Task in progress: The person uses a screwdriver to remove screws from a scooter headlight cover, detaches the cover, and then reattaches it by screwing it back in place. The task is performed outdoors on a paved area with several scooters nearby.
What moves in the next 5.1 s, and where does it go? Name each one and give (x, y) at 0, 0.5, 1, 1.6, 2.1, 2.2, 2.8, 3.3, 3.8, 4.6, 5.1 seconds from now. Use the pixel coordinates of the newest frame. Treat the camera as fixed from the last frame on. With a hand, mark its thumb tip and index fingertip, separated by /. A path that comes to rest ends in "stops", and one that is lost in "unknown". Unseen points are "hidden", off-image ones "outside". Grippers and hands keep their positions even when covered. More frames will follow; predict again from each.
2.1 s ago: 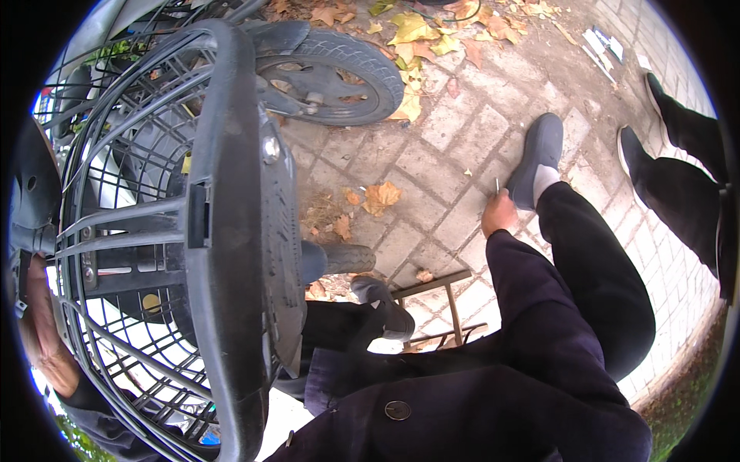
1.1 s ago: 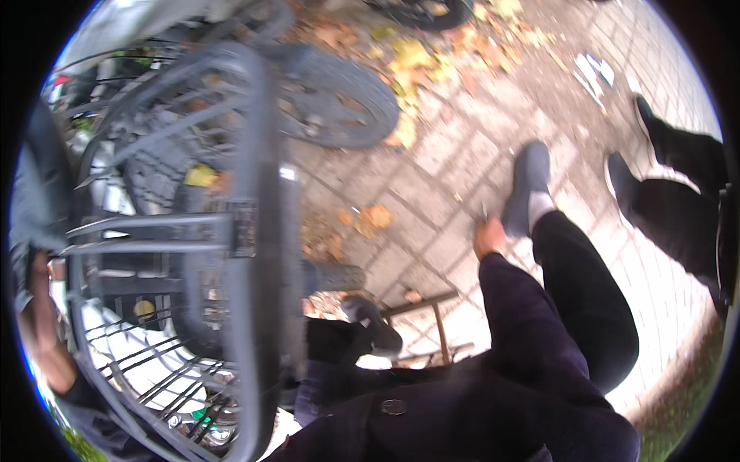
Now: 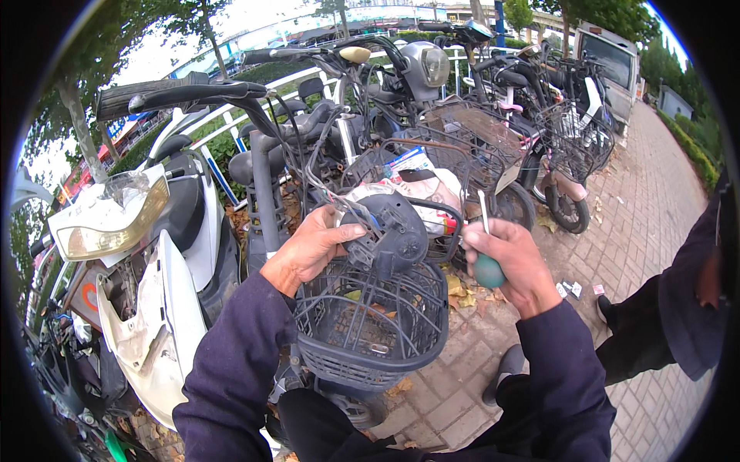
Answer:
green-handled screwdriver: (487, 261) (438, 226) (414, 190) (456, 228) (501, 320) (504, 304) (496, 248) (472, 254) (483, 247) (472, 262) (466, 196)
black and cream headlight housing: (387, 233) (384, 233) (383, 233) (381, 244) (372, 252) stops
left hand: (363, 228)/(363, 209) (368, 228)/(364, 209) (370, 228)/(365, 211) (361, 231)/(362, 216) (356, 236)/(358, 223) (356, 237)/(360, 224) (355, 233)/(355, 222) (358, 232)/(362, 223) (348, 232)/(349, 223) (350, 233)/(348, 225) (351, 237)/(357, 224)
right hand: (467, 235)/(464, 234) (410, 206)/(406, 204) (403, 206)/(409, 206) (427, 196)/(433, 206) (482, 300)/(478, 295) (492, 297)/(486, 281) (498, 229)/(493, 224) (458, 256)/(460, 238) (472, 240)/(474, 230) (469, 278)/(466, 250) (457, 219)/(459, 170)

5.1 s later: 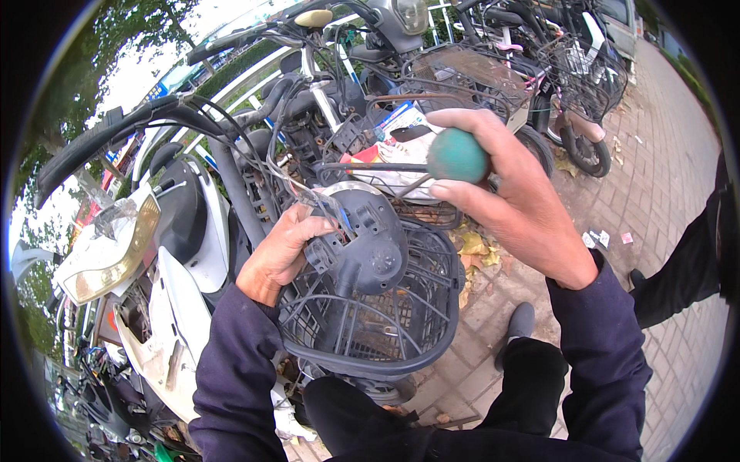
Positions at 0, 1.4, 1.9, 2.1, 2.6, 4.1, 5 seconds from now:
green-handled screwdriver: (453, 159) (386, 187) (370, 192) (357, 200) (363, 186) hidden (364, 212)
black and cream headlight housing: (358, 239) (360, 246) (356, 253) (354, 260) (351, 254) (352, 241) (344, 234)
left hand: (332, 224)/(341, 205) (331, 224)/(339, 199) (331, 226)/(336, 194) (332, 226)/(335, 193) (336, 224)/(338, 191) (334, 224)/(335, 187) (329, 223)/(338, 178)
right hand: (446, 191)/(438, 125) (391, 214)/(368, 164) (371, 232)/(359, 175) (375, 225)/(364, 181) (374, 237)/(352, 185) (411, 225)/(395, 200) (363, 241)/(388, 188)

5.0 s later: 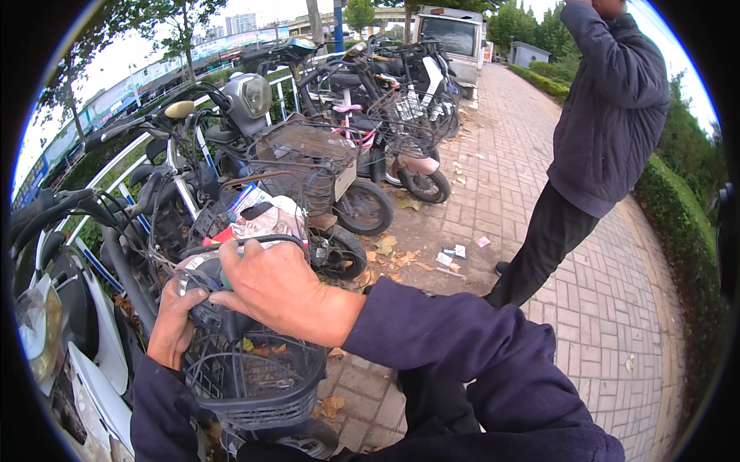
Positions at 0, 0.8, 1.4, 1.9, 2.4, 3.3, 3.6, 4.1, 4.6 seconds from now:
green-handled screwdriver: (227, 278) (227, 266) (230, 264) (230, 262) (233, 274) (235, 253) (227, 252) (234, 264) (235, 258)
right hand: (231, 301)/(240, 257) (245, 290)/(223, 263) (245, 289)/(240, 260) (245, 296)/(229, 259) (244, 277)/(227, 244) (223, 269)/(253, 245) (241, 281)/(233, 250) (235, 281)/(237, 242) (235, 282)/(244, 239)

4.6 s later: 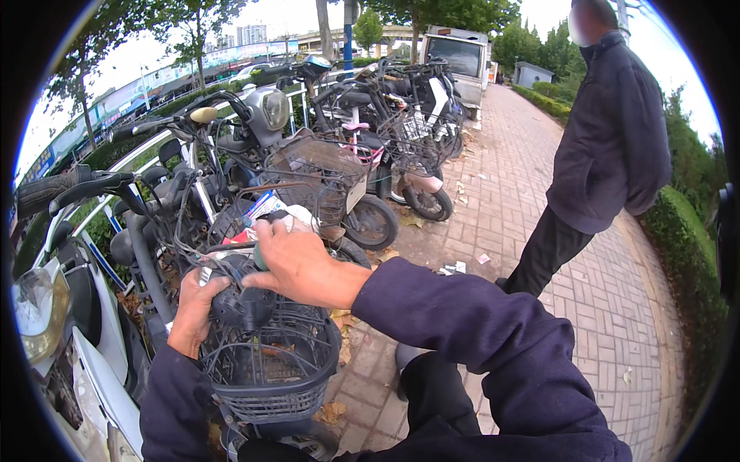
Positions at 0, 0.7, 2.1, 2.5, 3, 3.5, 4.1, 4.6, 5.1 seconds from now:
right hand: (257, 278)/(268, 238) (268, 268)/(260, 241) (269, 275)/(260, 246) (262, 280)/(252, 243) (247, 271)/(267, 239) (250, 270)/(261, 241) (265, 271)/(263, 240) (273, 275)/(253, 241) (262, 274)/(257, 236)

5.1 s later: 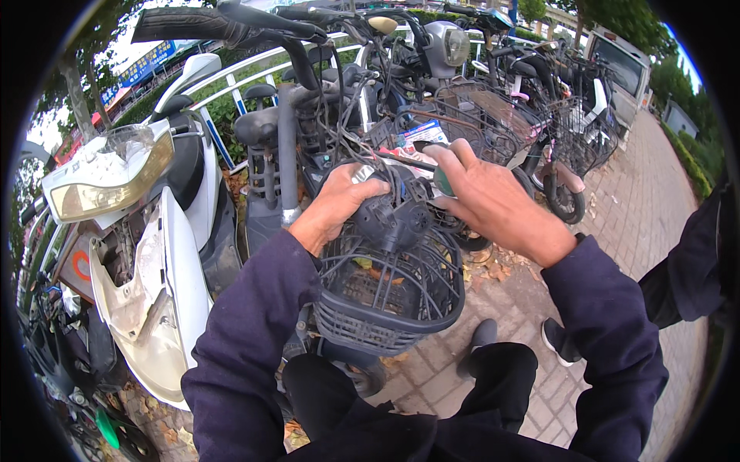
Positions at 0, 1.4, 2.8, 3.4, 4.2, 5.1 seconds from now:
right hand: (433, 197)/(443, 156) (438, 196)/(434, 151) (437, 194)/(443, 160) (441, 199)/(438, 157) (431, 195)/(445, 162) (425, 182)/(445, 160)

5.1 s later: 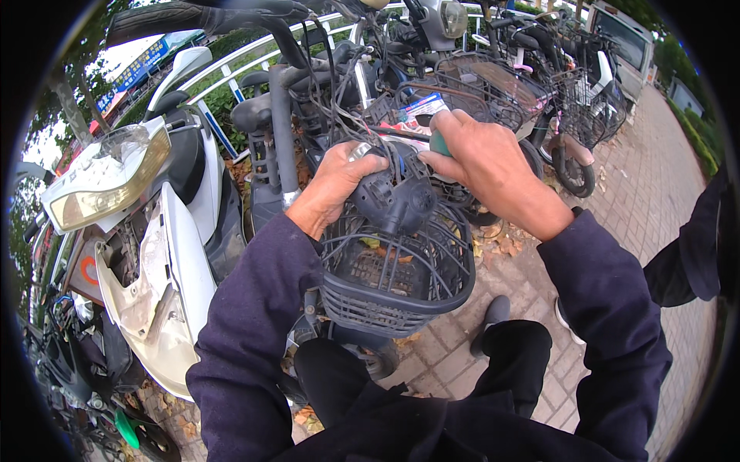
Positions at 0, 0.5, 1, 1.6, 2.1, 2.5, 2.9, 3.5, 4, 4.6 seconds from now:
green-handled screwdriver: (437, 142) (441, 133) (447, 124) (500, 239) (503, 305) (498, 290) (507, 277) (462, 200) (471, 189) (453, 233)
black and cream headlight housing: (393, 189) (393, 185) (392, 184) (403, 192) (385, 165) (385, 157) (381, 164) (412, 162) (368, 155) (391, 158)
left hand: (384, 161)/(388, 154) (385, 159)/(387, 151) (382, 157)/(382, 151) (370, 156)/(385, 165) (344, 149)/(391, 155) (357, 159)/(409, 160) (346, 162)/(400, 168) (344, 160)/(395, 155) (329, 139)/(348, 129) (361, 145)/(369, 132)
right hand: (427, 156)/(447, 131) (419, 134)/(462, 141) (435, 129)/(470, 127) (503, 232)/(491, 226) (514, 299)/(496, 291) (517, 277)/(492, 260) (477, 284)/(481, 271) (436, 169)/(435, 143) (431, 156)/(437, 138) (440, 185)/(429, 189)

